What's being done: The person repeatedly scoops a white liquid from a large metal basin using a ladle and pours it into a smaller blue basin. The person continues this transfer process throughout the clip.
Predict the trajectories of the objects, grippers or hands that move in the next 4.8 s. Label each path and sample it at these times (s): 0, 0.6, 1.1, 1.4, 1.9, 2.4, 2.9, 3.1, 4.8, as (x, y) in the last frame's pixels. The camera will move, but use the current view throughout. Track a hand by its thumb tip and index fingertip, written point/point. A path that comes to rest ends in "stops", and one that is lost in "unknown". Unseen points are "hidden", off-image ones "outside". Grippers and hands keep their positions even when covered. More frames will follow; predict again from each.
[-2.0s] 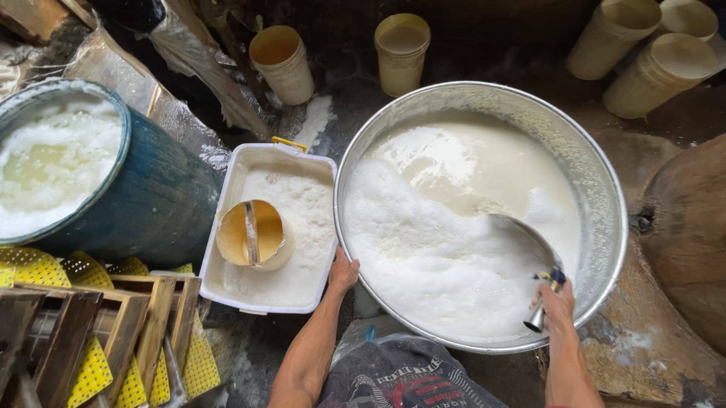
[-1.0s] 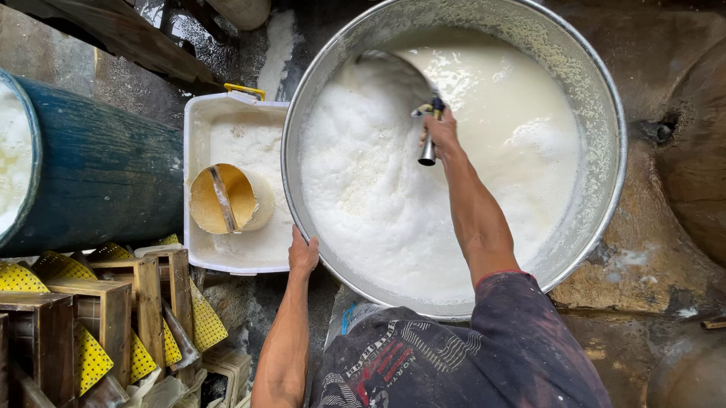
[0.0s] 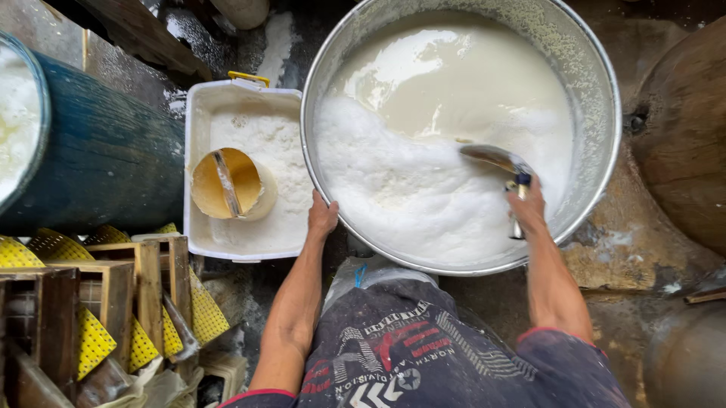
wide metal ladle with tube handle: (497, 165) (479, 131) (414, 62) (410, 90) (472, 133) (514, 182) (460, 113) (437, 79) outside
left hand: (335, 203)/(315, 187) (331, 203)/(311, 187) (330, 209)/(310, 194) (331, 210)/(309, 196) (337, 206)/(314, 191) (339, 203)/(318, 186) (334, 204)/(315, 189) (334, 206)/(318, 192) (131, 208)/(160, 209)
right hand: (510, 196)/(527, 174) (475, 171)/(476, 177) (433, 93)/(441, 82) (428, 108)/(439, 81) (484, 156)/(501, 126) (514, 221)/(533, 206) (461, 153)/(463, 158) (445, 120)/(454, 116) (492, 75)/(500, 50)

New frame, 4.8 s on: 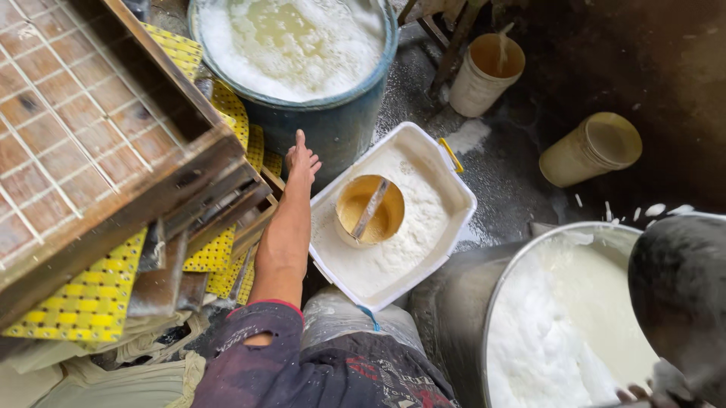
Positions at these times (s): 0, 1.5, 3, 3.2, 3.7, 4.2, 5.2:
wide metal ladle with tube handle: (684, 300) (330, 15) (531, 298) (548, 330) outside (660, 278) (330, 8)
left hand: (301, 131)/(305, 146) (321, 94)/(325, 106) (477, 265)/(487, 255) (468, 276)/(485, 267) (464, 278)/(483, 262) (318, 98)/(317, 116) (320, 89)/(318, 100)
right hand: (643, 370)/(663, 362) (338, 68)/(338, 70) (500, 340)/(501, 346) (506, 355)/(506, 359) outside (593, 296)/(601, 299) (339, 57)/(339, 63)

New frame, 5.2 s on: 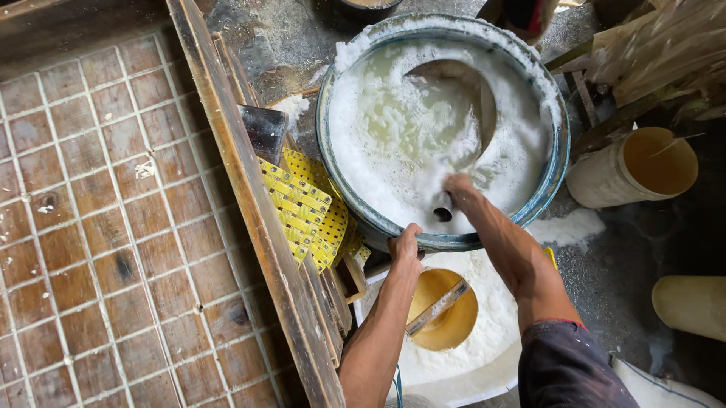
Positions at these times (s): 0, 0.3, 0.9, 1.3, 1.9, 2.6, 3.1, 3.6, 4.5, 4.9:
wide metal ladle with tube handle: (442, 122) (427, 136) (520, 256) outside outside outside (653, 248) (469, 75) (460, 161) (554, 341)
left hand: (419, 228)/(412, 231) (419, 228)/(415, 231) (385, 220)/(389, 229) (508, 304)/(503, 292) outside/(546, 406) (480, 296)/(474, 293) (380, 192)/(375, 205) (404, 207)/(398, 211) (394, 204)/(392, 205) (399, 214)/(390, 214)
right hand: (440, 173)/(438, 179) (423, 191)/(422, 192) (526, 336)/(525, 343) outside outside outside (565, 325)/(565, 330) (480, 130)/(493, 133) (469, 235)/(472, 238) outside

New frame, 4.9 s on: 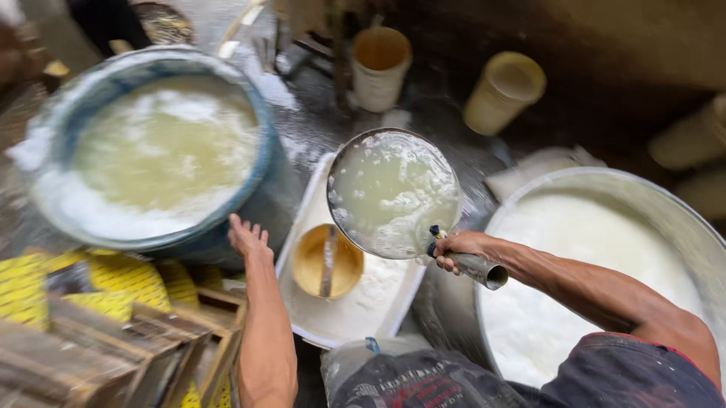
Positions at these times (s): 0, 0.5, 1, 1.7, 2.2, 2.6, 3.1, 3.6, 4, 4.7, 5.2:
wide metal ladle with tube handle: (397, 197) (536, 242) (574, 273) outside (656, 253) (583, 208) (544, 219) (615, 288) (647, 334) (571, 216) (530, 226)
left hand: (236, 214)/(241, 219) (474, 249)/(468, 247) (480, 269)/(462, 260) (471, 292)/(456, 272) (455, 320)/(434, 291) (448, 329)/(428, 299) (445, 326)/(422, 300) (450, 324)/(426, 297) (451, 321)/(425, 295) (447, 325)/(422, 300) (444, 328)/(420, 303)
right hand: (436, 245)/(436, 252) (532, 295)/(536, 300) (545, 307)/(543, 309) outside (651, 285)/(657, 285) (591, 229)/(592, 228) (552, 239)/(560, 229) (623, 306)/(643, 298) (656, 367)/(666, 365) (576, 247)/(577, 245) (537, 241)/(543, 231)

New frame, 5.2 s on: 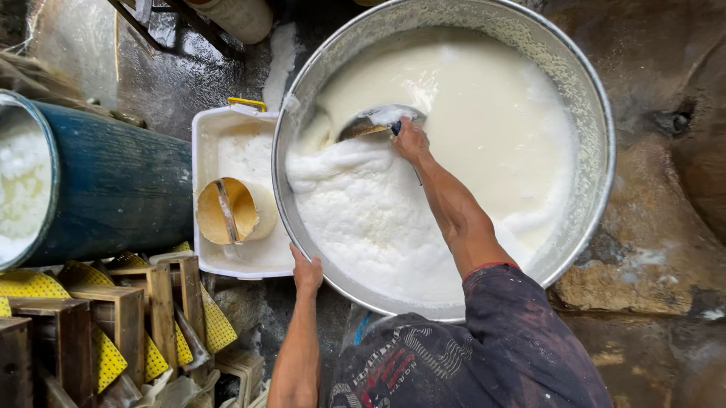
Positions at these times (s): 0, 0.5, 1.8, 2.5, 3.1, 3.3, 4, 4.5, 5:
wide metal ladle with tube handle: (382, 125) (464, 159) (385, 94) (426, 145) (518, 204) (492, 203) (384, 99) (396, 137) (495, 170)
right hand: (394, 137)/(402, 123) (474, 176)/(490, 160) (406, 113)/(416, 107) (439, 158)/(453, 137) (531, 229)/(545, 223) (508, 234)/(517, 226) (404, 121)/(414, 115) (411, 150)/(418, 133) (510, 191)/(527, 175)

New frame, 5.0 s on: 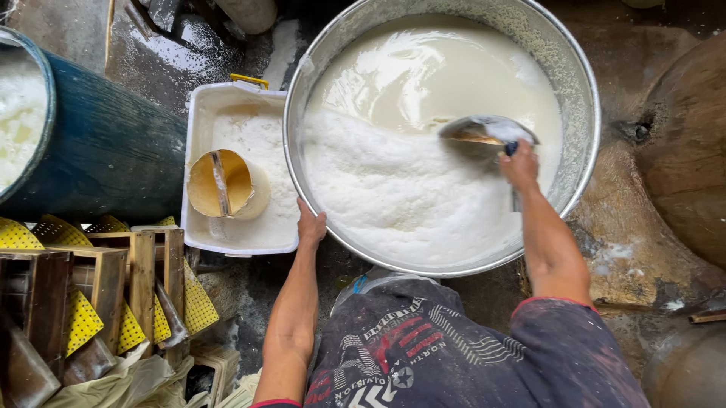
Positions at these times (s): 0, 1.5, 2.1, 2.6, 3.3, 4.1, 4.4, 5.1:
wide metal ladle with tube handle: (490, 136) (369, 99) (444, 130) (490, 169) (389, 75) (415, 123) (470, 145) (458, 124)
right hand: (503, 155)/(518, 141) (389, 108)/(396, 100) (462, 147)/(476, 129) (499, 205)/(513, 198) (410, 105)/(417, 98) (433, 139)/(440, 122) (481, 163)/(494, 155) (458, 164)/(461, 165)

